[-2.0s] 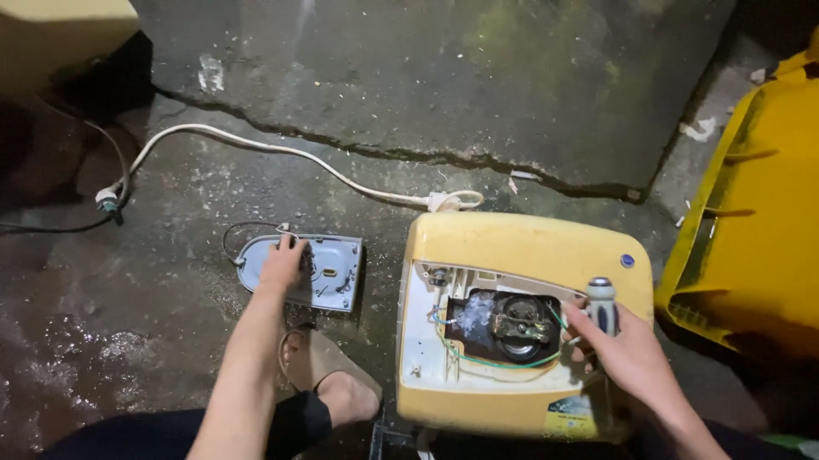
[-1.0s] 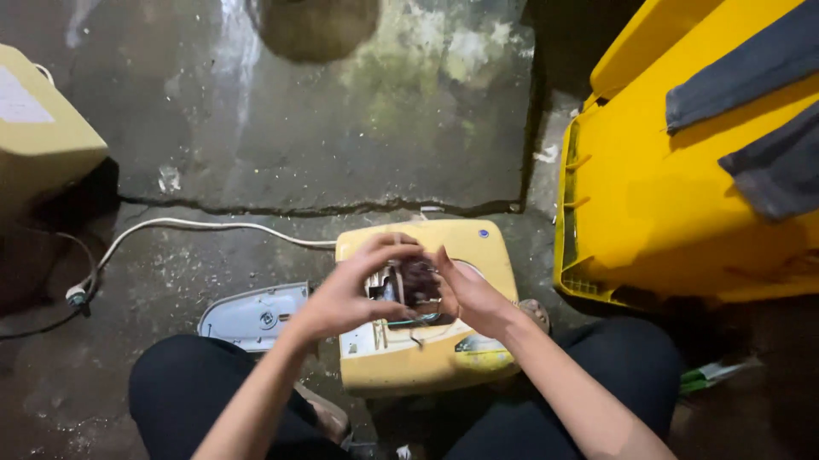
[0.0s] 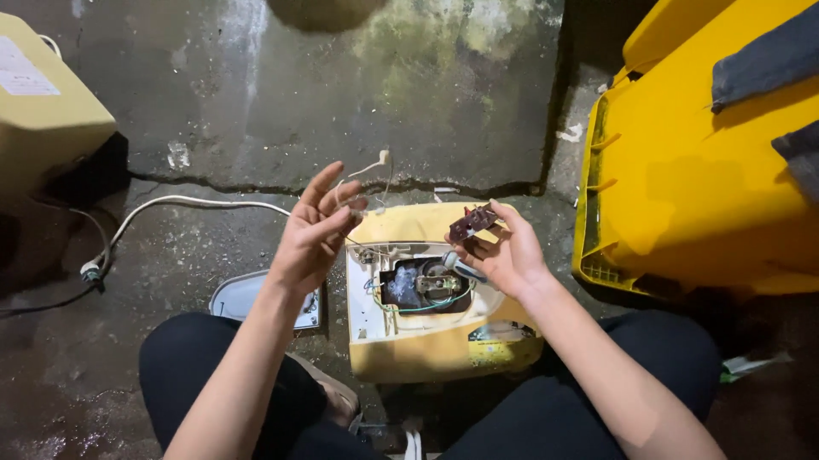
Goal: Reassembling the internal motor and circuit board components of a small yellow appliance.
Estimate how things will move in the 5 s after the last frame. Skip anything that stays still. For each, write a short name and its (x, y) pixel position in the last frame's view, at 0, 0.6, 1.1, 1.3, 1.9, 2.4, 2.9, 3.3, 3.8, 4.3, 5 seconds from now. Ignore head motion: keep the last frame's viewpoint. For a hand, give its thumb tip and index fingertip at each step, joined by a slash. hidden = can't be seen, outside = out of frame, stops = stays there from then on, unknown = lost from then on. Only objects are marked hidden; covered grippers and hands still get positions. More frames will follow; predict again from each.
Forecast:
dark maroon thermostat module with wires: (473, 224) (506, 219) (537, 218) (515, 231) (506, 241) (513, 234) (519, 222) (500, 230) (466, 250) (487, 231) (489, 233)
left hand: (348, 211)/(338, 164) (391, 283)/(411, 290) (389, 296)/(395, 300) (375, 307)/(382, 306) (377, 280)/(379, 267) (393, 300)/(375, 284) (399, 304)/(391, 289) (368, 279)/(364, 239) (387, 239)/(385, 233) (372, 240)/(343, 216) (347, 219)/(360, 216)
right hand: (493, 195)/(478, 217) (531, 201)/(508, 212) (561, 196)/(544, 206) (535, 211)/(523, 223) (521, 218)/(512, 229) (531, 210)/(522, 223) (538, 200)/(529, 213) (514, 201)/(498, 212) (481, 215)/(439, 230) (501, 193)/(449, 205) (500, 191)/(456, 213)

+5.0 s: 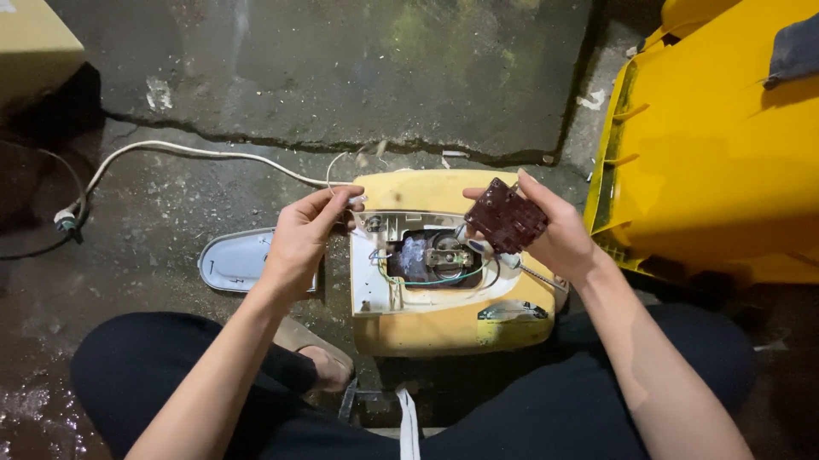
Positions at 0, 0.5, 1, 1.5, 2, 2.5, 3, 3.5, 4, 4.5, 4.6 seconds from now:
dark maroon thermostat module with wires: (507, 217) (505, 225) (460, 262) (461, 235) (472, 231) (471, 217) (467, 217) (468, 212) (431, 261) (423, 267) (423, 265)
left hand: (348, 192)/(361, 189) (386, 234)/(392, 238) (420, 243)/(422, 240) (399, 218)/(399, 218) (399, 220)/(395, 215) (418, 224)/(407, 218) (432, 224)/(420, 219) (441, 223)/(418, 193) (424, 203)/(421, 215) (416, 231)/(415, 212) (418, 232)/(418, 211)
right hand: (525, 171)/(470, 192) (514, 185)/(485, 201) (481, 216)/(454, 246) (486, 205)/(444, 202) (495, 205)/(468, 208) (487, 213)/(476, 206) (476, 218)/(472, 201) (474, 213)/(476, 195) (427, 287)/(446, 240) (418, 292)/(436, 251) (419, 291)/(438, 251)

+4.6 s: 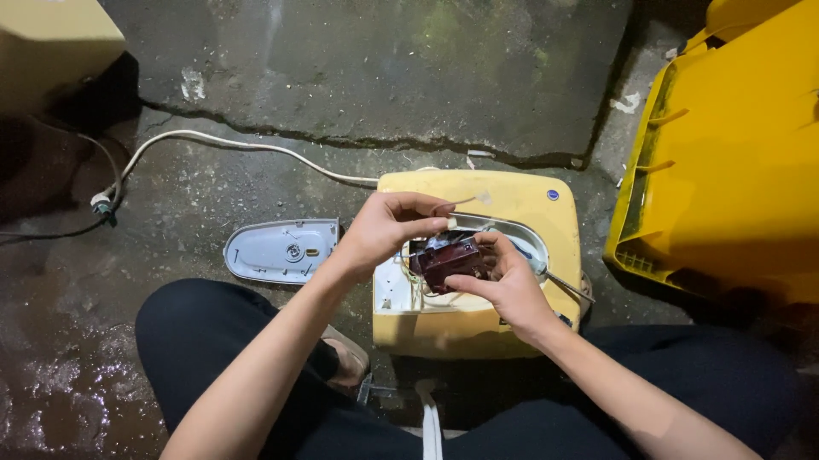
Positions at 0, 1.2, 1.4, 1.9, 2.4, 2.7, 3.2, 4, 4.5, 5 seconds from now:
dark maroon thermostat module with wires: (449, 262) (474, 257) (487, 258) (581, 235) (594, 250) (585, 264) (569, 251) (503, 249) (508, 248) (508, 256)
screwdriver with grey and blue handle: (537, 268) (537, 268) (537, 268) (537, 268) (537, 268) (486, 236) (641, 149) (813, 120) (570, 214) (549, 231)
left hand: (448, 228)/(447, 207) (470, 246)/(480, 229) (487, 243)/(497, 230) (588, 217)/(597, 204) (534, 225)/(538, 211) (522, 257)/(521, 251) (553, 163)/(542, 139) (564, 186)/(561, 150) (510, 250)/(512, 228) (490, 262)/(506, 249)
right hand: (445, 288)/(465, 248) (453, 274)/(474, 244) (468, 278)/(491, 246) (552, 247)/(578, 225) (583, 277)/(611, 231) (582, 297)/(600, 243) (564, 278)/(580, 229) (511, 270)/(521, 221) (505, 270)/(518, 230) (504, 283)/(512, 245)

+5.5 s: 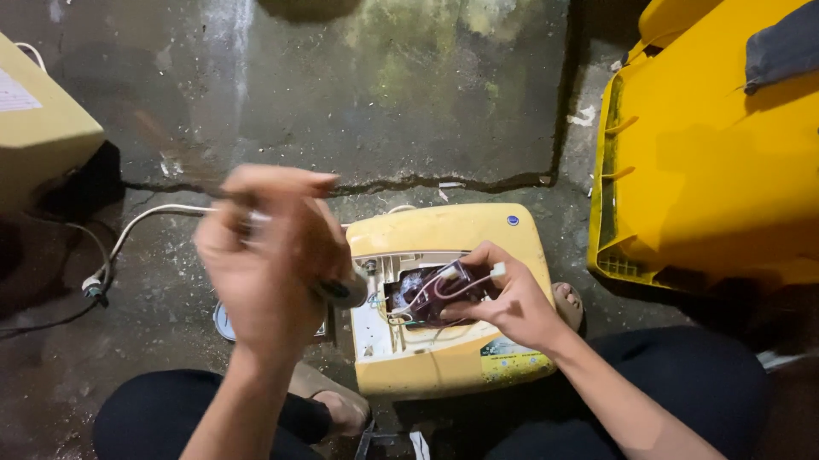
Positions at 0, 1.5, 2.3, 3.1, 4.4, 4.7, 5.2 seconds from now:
dark maroon thermostat module with wires: (450, 290) (440, 307) (456, 259) (443, 213) (427, 222) stops
screwdriver with grey and blue handle: (262, 230) (397, 232) (302, 222) (366, 284) (372, 291) stops
left hand: (299, 189)/(323, 187) (453, 193)/(438, 263) (333, 176)/(345, 227) (395, 262)/(395, 256) (406, 265)/(402, 255) (404, 265)/(400, 256) (407, 272)/(404, 264)
right hand: (447, 316)/(460, 278) (428, 334)/(441, 293) (450, 260)/(458, 238) (461, 210)/(449, 211) (435, 240)/(434, 215) (426, 245)/(436, 210) (424, 252)/(440, 210)

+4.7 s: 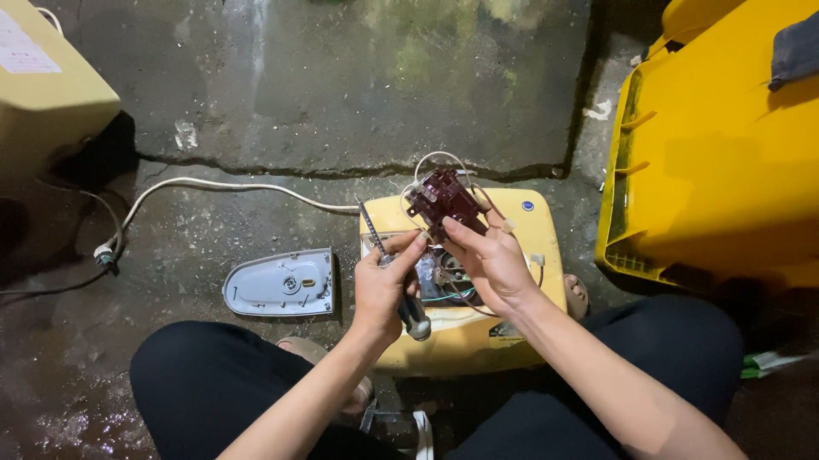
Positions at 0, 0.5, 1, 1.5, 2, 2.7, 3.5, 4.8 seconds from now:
dark maroon thermostat module with wires: (444, 203) (444, 207) (443, 212) (446, 217) (444, 227) (450, 232) (447, 226) (440, 240)
screwdriver with grey and blue handle: (389, 266) (390, 268) (390, 270) (397, 273) (392, 265) (396, 264) (372, 244) (361, 248)
left hand: (422, 243)/(417, 235) (424, 250)/(420, 243) (423, 252)/(420, 246) (432, 261)/(427, 258) (446, 273)/(405, 208) (446, 289)/(427, 207) (416, 260)/(413, 199) (398, 251)/(398, 243)
right hand: (446, 224)/(456, 190) (444, 230)/(459, 191) (443, 235)/(458, 195) (444, 241)/(457, 203) (448, 247)/(454, 208) (451, 258)/(455, 218) (458, 249)/(464, 208) (458, 248)/(450, 221)

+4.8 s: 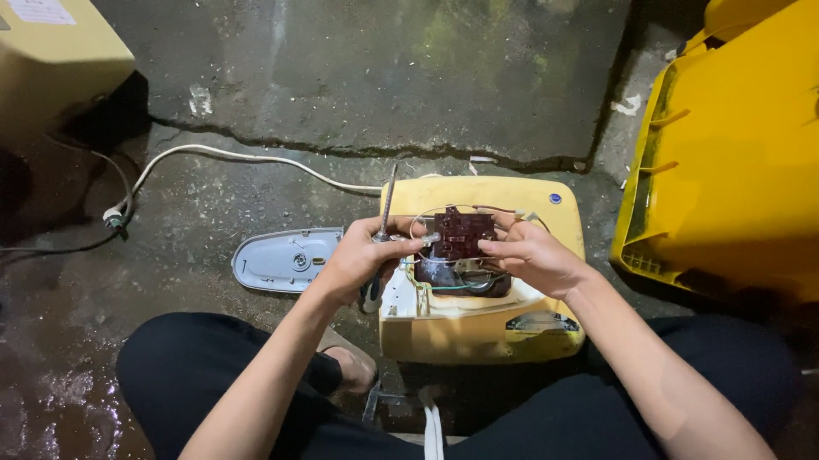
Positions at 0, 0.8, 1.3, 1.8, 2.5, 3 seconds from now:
dark maroon thermostat module with wires: (462, 235) (458, 245) (458, 267) (463, 250) (459, 254) (445, 260)
screwdriver with grey and blue handle: (380, 239) (385, 244) (403, 257) (386, 241) (391, 240) (399, 262)
left hand: (419, 245)/(418, 236) (425, 257)/(419, 241) (438, 287)/(431, 257) (427, 251)/(425, 229) (405, 259)/(409, 234) (396, 291)/(408, 260)
right hand: (480, 244)/(472, 214) (480, 260)/(470, 222) (480, 284)/(465, 242) (484, 262)/(470, 229) (470, 265)/(484, 238) (459, 271)/(466, 250)

